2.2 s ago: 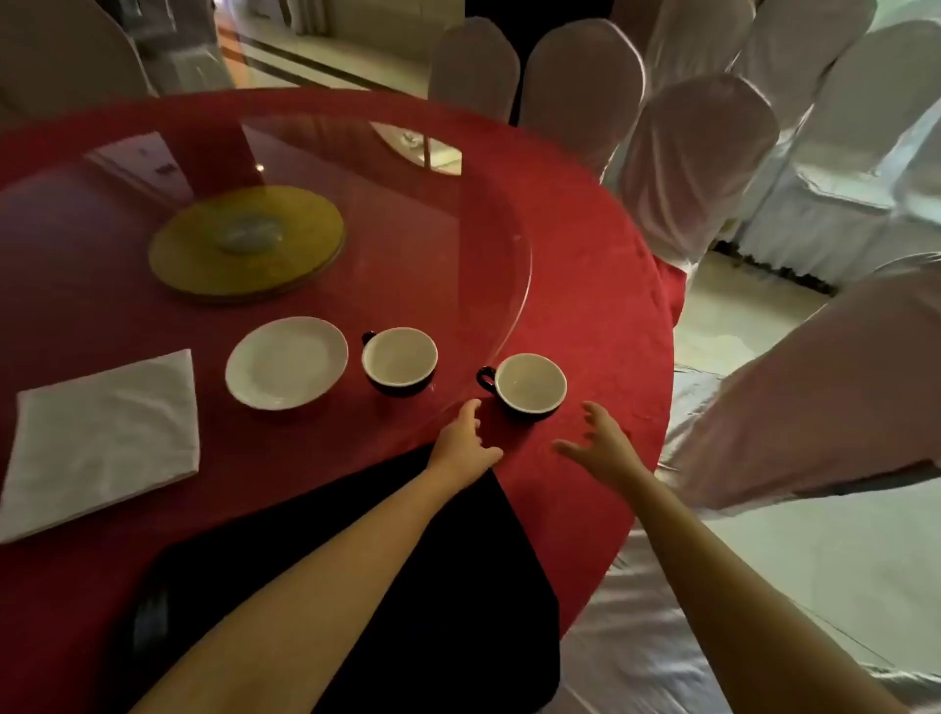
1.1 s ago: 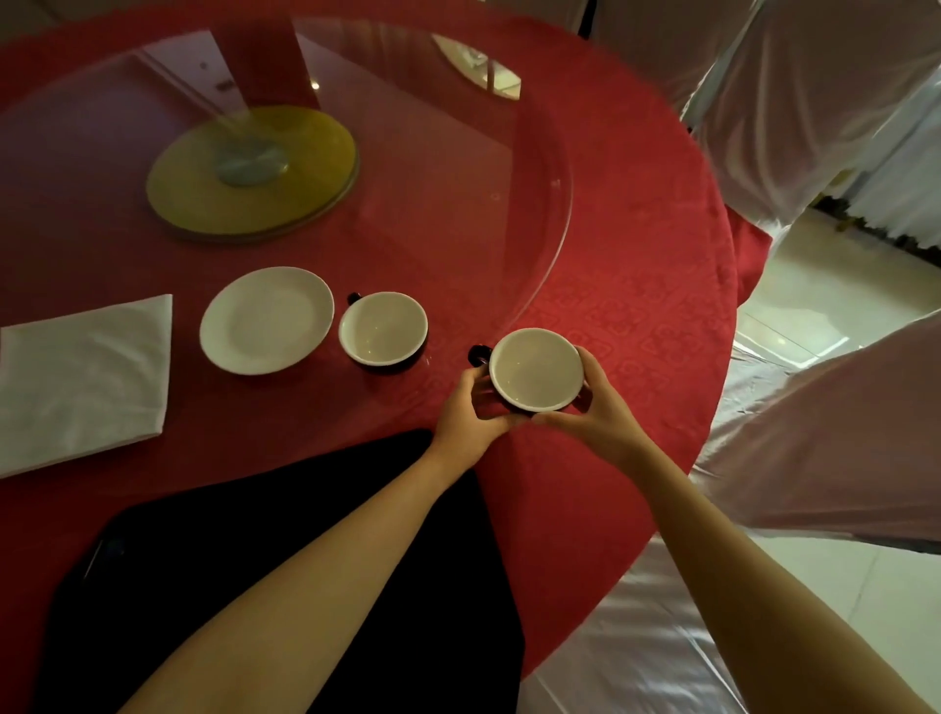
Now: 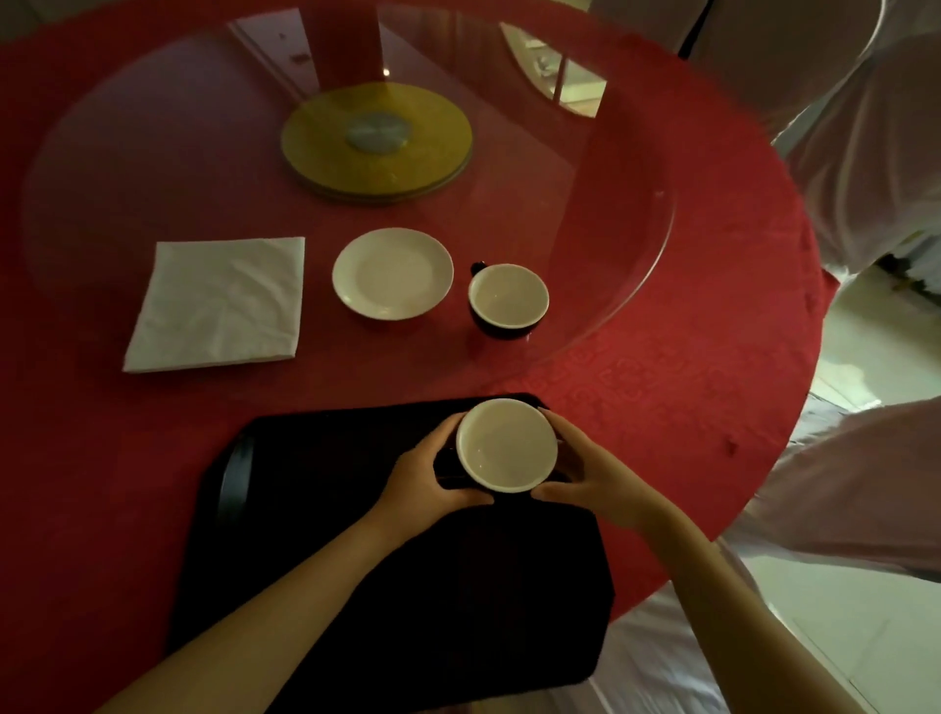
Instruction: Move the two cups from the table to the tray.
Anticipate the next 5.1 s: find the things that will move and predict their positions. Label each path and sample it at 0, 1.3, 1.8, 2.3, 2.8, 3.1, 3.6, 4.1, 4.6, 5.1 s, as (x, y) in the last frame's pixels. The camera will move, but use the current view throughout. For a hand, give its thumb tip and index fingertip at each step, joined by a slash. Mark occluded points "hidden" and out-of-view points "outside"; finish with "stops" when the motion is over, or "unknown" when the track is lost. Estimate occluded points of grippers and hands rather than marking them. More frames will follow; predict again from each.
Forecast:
black cup with white inside: (509, 300) (509, 300) (508, 299) (510, 298) (521, 304) (520, 349) (531, 523) (527, 571) (529, 565) (543, 553)
left hand: (498, 498)/(477, 411) (455, 347)/(418, 278) (481, 335)/(470, 248) (483, 334)/(478, 255) (482, 330)/(498, 263) (477, 390)/(486, 307) (498, 591)/(484, 478) (521, 645)/(484, 549) (523, 634)/(485, 543) (509, 625)/(466, 532)
right hand: (531, 501)/(530, 418) (524, 363)/(560, 298) (499, 341)/(541, 285) (496, 335)/(535, 282) (528, 358)/(547, 274) (535, 412)/(554, 325) (540, 616)/(552, 496) (554, 662)/(556, 532) (550, 648)/(561, 521) (553, 640)/(561, 511)

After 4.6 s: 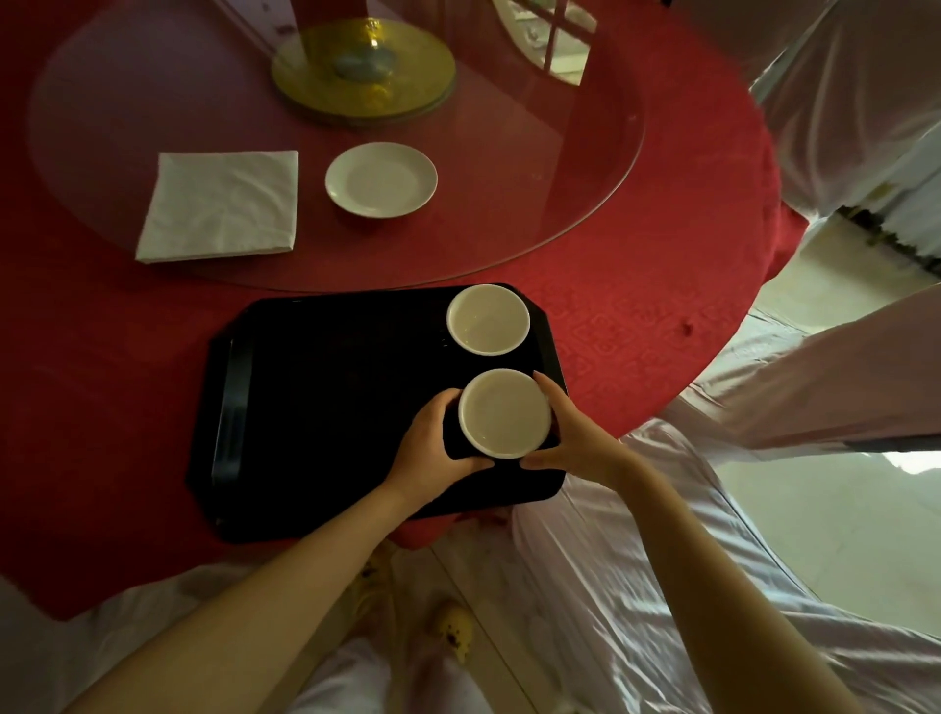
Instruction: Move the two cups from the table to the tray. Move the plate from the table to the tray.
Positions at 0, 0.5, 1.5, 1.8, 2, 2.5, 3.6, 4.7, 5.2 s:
small white plate: (381, 180) (381, 180) (381, 180) (384, 182) (389, 188) (389, 196) (331, 334) (345, 370) (337, 373)
left hand: (497, 457)/(464, 389) (484, 443)/(448, 377) (334, 207)/(308, 161) (337, 174)/(330, 140) (341, 172)/(332, 141) (337, 186)/(333, 155) (264, 338)/(250, 294) (270, 380)/(267, 353) (224, 347)/(232, 323)
right hand: (520, 467)/(531, 372) (522, 454)/(531, 361) (413, 203)/(434, 182) (410, 196)/(429, 165) (414, 200)/(430, 168) (416, 204)/(431, 170) (373, 331)/(362, 283) (381, 381)/(384, 337) (336, 352)/(355, 307)

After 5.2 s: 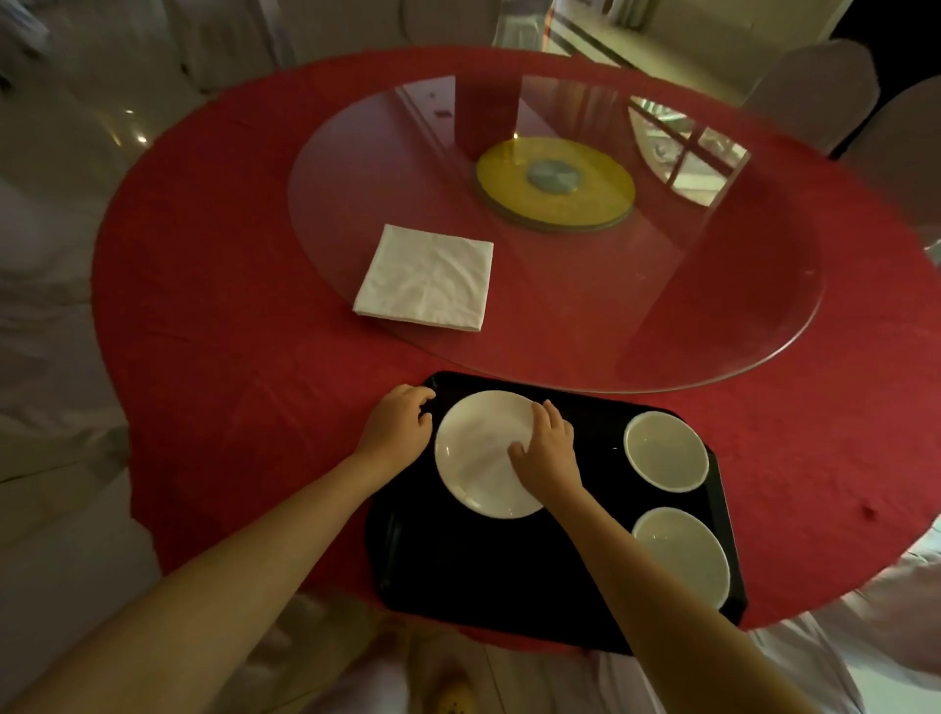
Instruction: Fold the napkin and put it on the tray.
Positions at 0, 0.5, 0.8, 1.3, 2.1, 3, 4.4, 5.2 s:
small white plate: (493, 453) (498, 475) stops
white cloth napkin: (428, 278) (428, 278) (428, 278) (428, 275) (431, 290) (431, 302) (432, 306) (423, 306)
left hand: (424, 413)/(431, 391) (378, 335)/(388, 315) (377, 317)/(385, 296) (361, 306)/(377, 306) (383, 268)/(393, 263) (376, 249)/(383, 249) (421, 283)/(425, 264) (389, 285)/(383, 258)
right hand: (514, 442)/(536, 402) (489, 348)/(483, 342) (477, 326)/(472, 309) (481, 338)/(474, 331) (479, 350)/(480, 338) (483, 276)/(483, 288) (494, 288)/(490, 288) (448, 287)/(465, 266)

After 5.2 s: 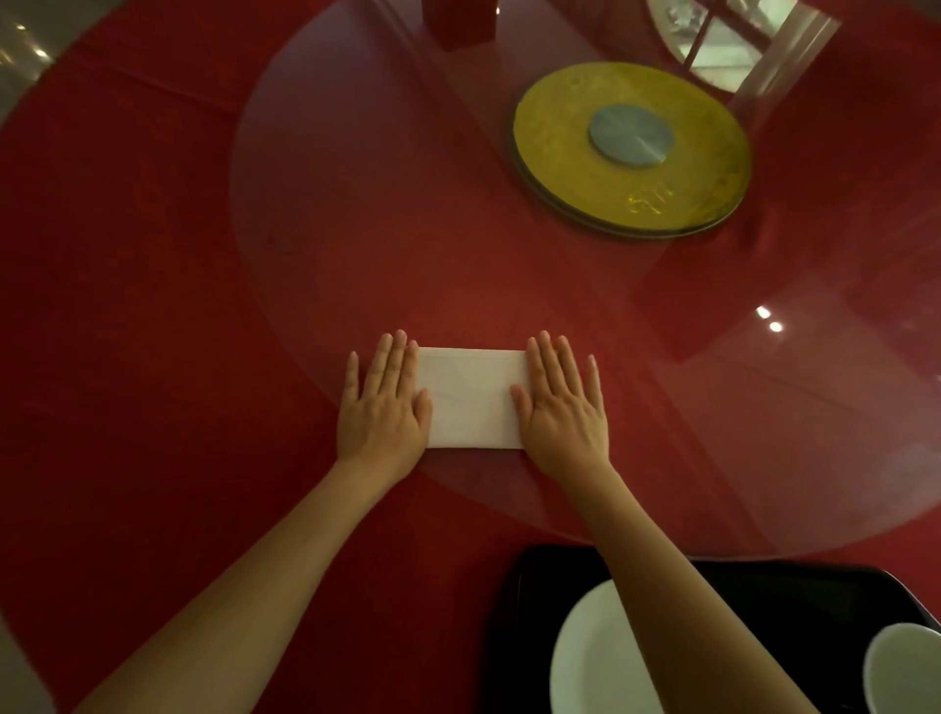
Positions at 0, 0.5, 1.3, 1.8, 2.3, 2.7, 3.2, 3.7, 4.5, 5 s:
white cloth napkin: (473, 397) (481, 398) (473, 396) (460, 397) (447, 402) (430, 413) (430, 413) (437, 415) (454, 423) (463, 409)
left hand: (423, 388)/(406, 338) (423, 388)/(408, 339) (525, 433)/(515, 376) (500, 424)/(504, 388) (433, 399)/(464, 395) (371, 399)/(377, 405) (373, 395)/(367, 388) (391, 400)/(396, 386) (425, 394)/(409, 399) (418, 397)/(425, 412)
right hand: (518, 383)/(537, 337) (544, 381)/(568, 337) (566, 398)/(587, 397) (547, 377)/(533, 399) (494, 372)/(488, 393) (453, 364)/(461, 385) (471, 354)/(478, 381) (443, 367)/(433, 337) (487, 410)/(511, 384) (501, 425)/(484, 461)

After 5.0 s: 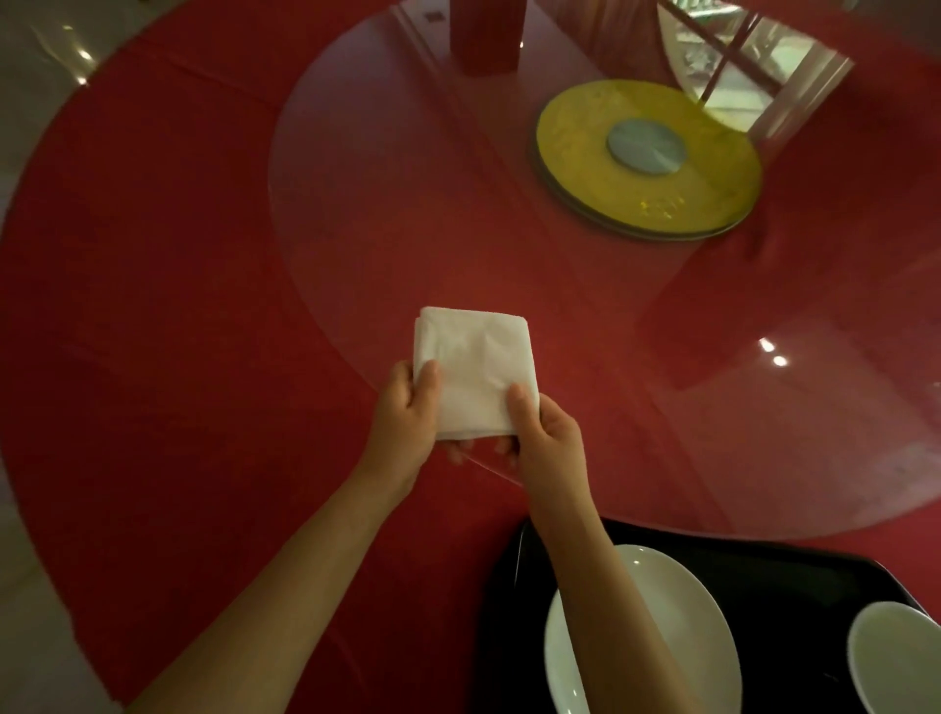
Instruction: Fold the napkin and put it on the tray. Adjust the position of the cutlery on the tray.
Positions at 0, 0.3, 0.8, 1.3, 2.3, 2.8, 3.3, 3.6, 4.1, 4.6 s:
small white plate: (647, 642) (647, 642) (647, 642) (647, 642) (647, 642) (647, 642) (620, 613) (619, 623) (622, 645) (622, 645)
white cloth napkin: (475, 372) (490, 404) (555, 528) outside outside outside outside outside outside outside
left hand: (435, 355)/(439, 373) (442, 389)/(457, 403) (512, 469)/(541, 493) (593, 689)/(602, 681) outside outside outside/(565, 677) outside/(546, 653) outside outside
right hand: (511, 384)/(493, 418) (543, 419)/(524, 459) (606, 477)/(619, 525) (749, 677)/outside outside outside outside outside outside outside

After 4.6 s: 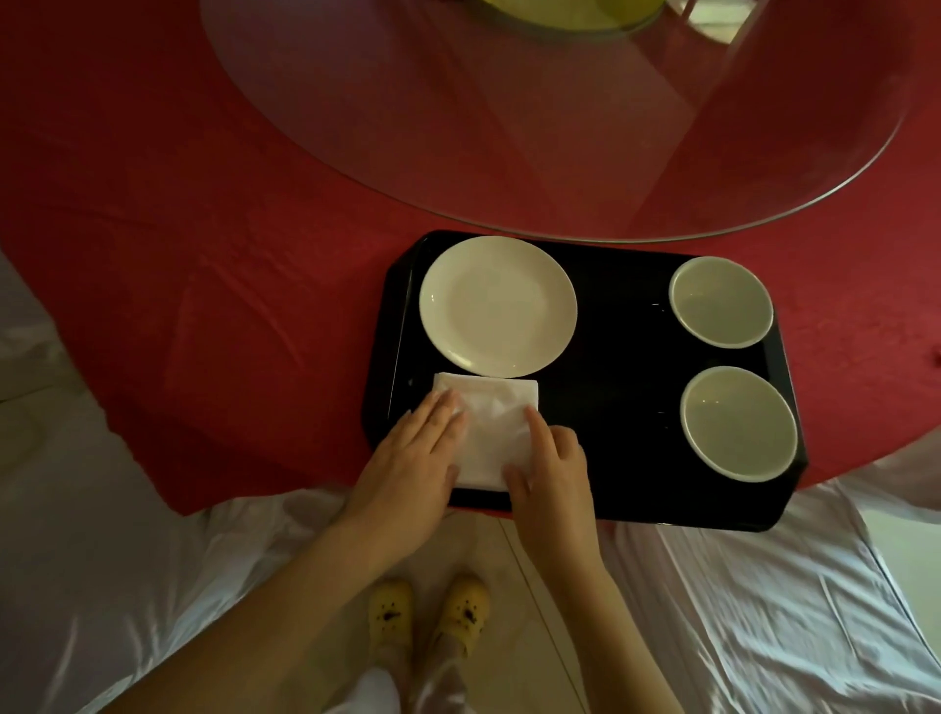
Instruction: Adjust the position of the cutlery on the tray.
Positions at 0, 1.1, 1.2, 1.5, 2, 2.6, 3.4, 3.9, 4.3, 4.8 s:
black cup with white inside: (720, 302) (720, 302) (720, 302) (720, 302) (720, 302) (720, 302) (716, 305) (698, 304) stops
black cup with white inside: (738, 424) (738, 424) (738, 424) (738, 424) (720, 427) (697, 445) (704, 449) (704, 449) (704, 449) (693, 446)
left hand: (457, 456)/(465, 397) (473, 445)/(469, 378) (474, 444)/(472, 376) (565, 448)/(579, 379) (660, 439)/(665, 383) (628, 446)/(636, 395) (644, 322)/(644, 292) (634, 300)/(632, 279) (609, 317)/(601, 281) (629, 420)/(630, 413)
right hand: (511, 464)/(532, 402) (505, 463)/(530, 406) (509, 460)/(542, 406) (793, 449)/(790, 422) (791, 417)/(764, 401) (765, 437)/(740, 415) (726, 358)/(750, 292) (691, 355)/(737, 301) (733, 341)/(746, 326) (750, 418)/(729, 415)

